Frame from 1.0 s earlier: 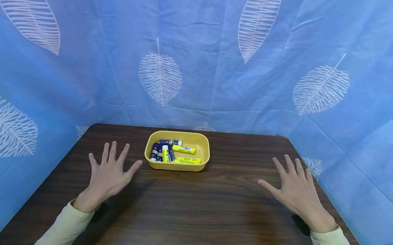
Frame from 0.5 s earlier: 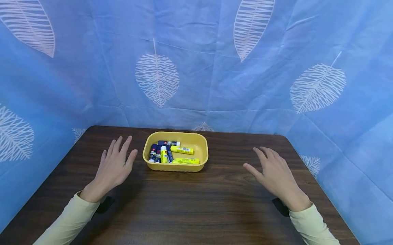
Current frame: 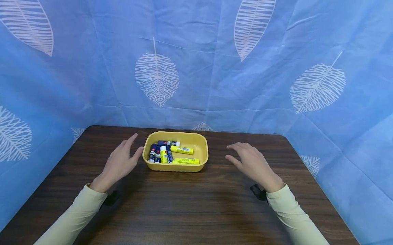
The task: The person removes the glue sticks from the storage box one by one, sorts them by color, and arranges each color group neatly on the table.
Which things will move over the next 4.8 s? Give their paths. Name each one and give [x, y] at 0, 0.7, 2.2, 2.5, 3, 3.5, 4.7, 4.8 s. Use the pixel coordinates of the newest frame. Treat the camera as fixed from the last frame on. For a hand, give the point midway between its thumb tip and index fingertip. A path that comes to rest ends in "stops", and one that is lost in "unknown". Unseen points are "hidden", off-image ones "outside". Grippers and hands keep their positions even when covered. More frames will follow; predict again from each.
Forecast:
yellow glue stick: [177, 163] [177, 163] [177, 163] [176, 162] [177, 159] [178, 153] [207, 138] [210, 138]
left hand: [143, 142] [150, 146] [152, 149] stops
right hand: [231, 153] [204, 152] [179, 162] [178, 162] [177, 158] [177, 150] [210, 129] [214, 129]

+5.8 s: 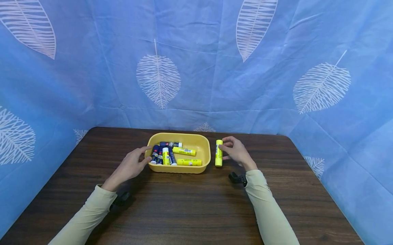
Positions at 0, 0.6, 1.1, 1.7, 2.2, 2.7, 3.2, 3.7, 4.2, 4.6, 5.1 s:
yellow glue stick: [190, 162] [190, 162] [190, 162] [190, 162] [190, 162] [190, 162] [190, 162] [190, 162] [189, 162] [190, 161] [193, 155]
right hand: [225, 143] [221, 147] [219, 148] [219, 150] [219, 149] [215, 142] [201, 156] [199, 160] [198, 163] [199, 160] [202, 155]

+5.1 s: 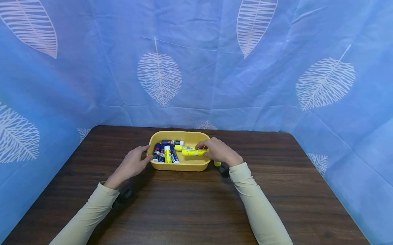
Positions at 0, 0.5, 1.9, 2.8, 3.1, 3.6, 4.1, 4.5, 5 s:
yellow glue stick: [195, 152] [205, 143] [233, 144] [229, 155] [227, 156] stops
right hand: [204, 152] [214, 145] [241, 144] [233, 156] stops

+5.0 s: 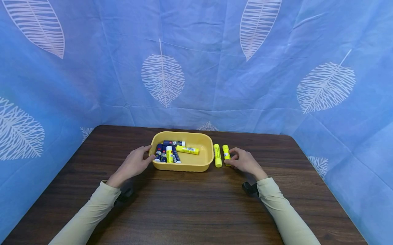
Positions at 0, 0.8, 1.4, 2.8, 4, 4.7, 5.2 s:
yellow glue stick: [187, 150] [187, 150] [187, 150] [187, 150] [188, 146] [206, 138] [223, 141]
right hand: [232, 157] [233, 155] [221, 141] [196, 152] [196, 148] [214, 143] [230, 145]

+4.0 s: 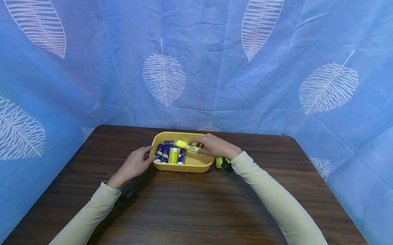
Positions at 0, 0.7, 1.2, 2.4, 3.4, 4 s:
yellow glue stick: [189, 146] [207, 139] [224, 142] [239, 153] [237, 156] [237, 156]
right hand: [197, 149] [215, 143] [232, 146] [246, 156] [243, 160] [243, 161]

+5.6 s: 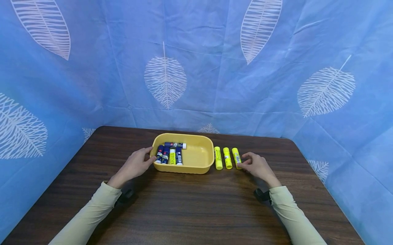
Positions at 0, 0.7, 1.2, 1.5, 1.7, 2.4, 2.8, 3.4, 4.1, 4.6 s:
yellow glue stick with white end: [173, 157] [173, 157] [173, 157] [173, 157] [173, 157] [173, 157] [174, 158] [177, 157] [178, 154] [188, 142]
right hand: [245, 161] [236, 147] [202, 141] [187, 148] [181, 154] [177, 161] [179, 164] [183, 162] [182, 161] [190, 149]

